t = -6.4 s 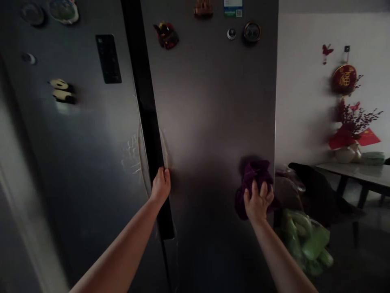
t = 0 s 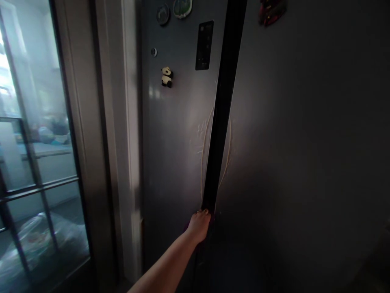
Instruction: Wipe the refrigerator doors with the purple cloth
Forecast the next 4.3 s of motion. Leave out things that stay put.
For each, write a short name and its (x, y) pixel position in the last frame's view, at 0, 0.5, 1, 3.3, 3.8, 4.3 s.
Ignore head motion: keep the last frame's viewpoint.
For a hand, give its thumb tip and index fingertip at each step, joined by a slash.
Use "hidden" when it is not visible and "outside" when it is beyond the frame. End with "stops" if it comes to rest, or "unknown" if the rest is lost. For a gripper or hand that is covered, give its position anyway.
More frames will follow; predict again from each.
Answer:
purple cloth: (204, 224) (197, 253) (192, 276) (225, 245) (237, 245) (248, 245)
left hand: (206, 225)/(210, 220) (213, 228)/(212, 224) (202, 259)/(212, 251) (211, 203)/(215, 217) (220, 215)/(217, 217) (221, 214)/(216, 213)

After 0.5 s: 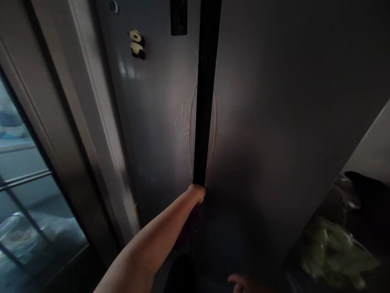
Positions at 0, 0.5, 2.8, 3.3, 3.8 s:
purple cloth: (191, 224) (187, 241) (214, 214) (224, 212) (234, 211)
left hand: (203, 202)/(202, 199) (195, 226)/(203, 220) (200, 182)/(205, 193) (209, 190)/(207, 193) (210, 190)/(206, 189)
right hand: outside/(229, 284) outside/(245, 285) (209, 218)/(203, 220) unknown

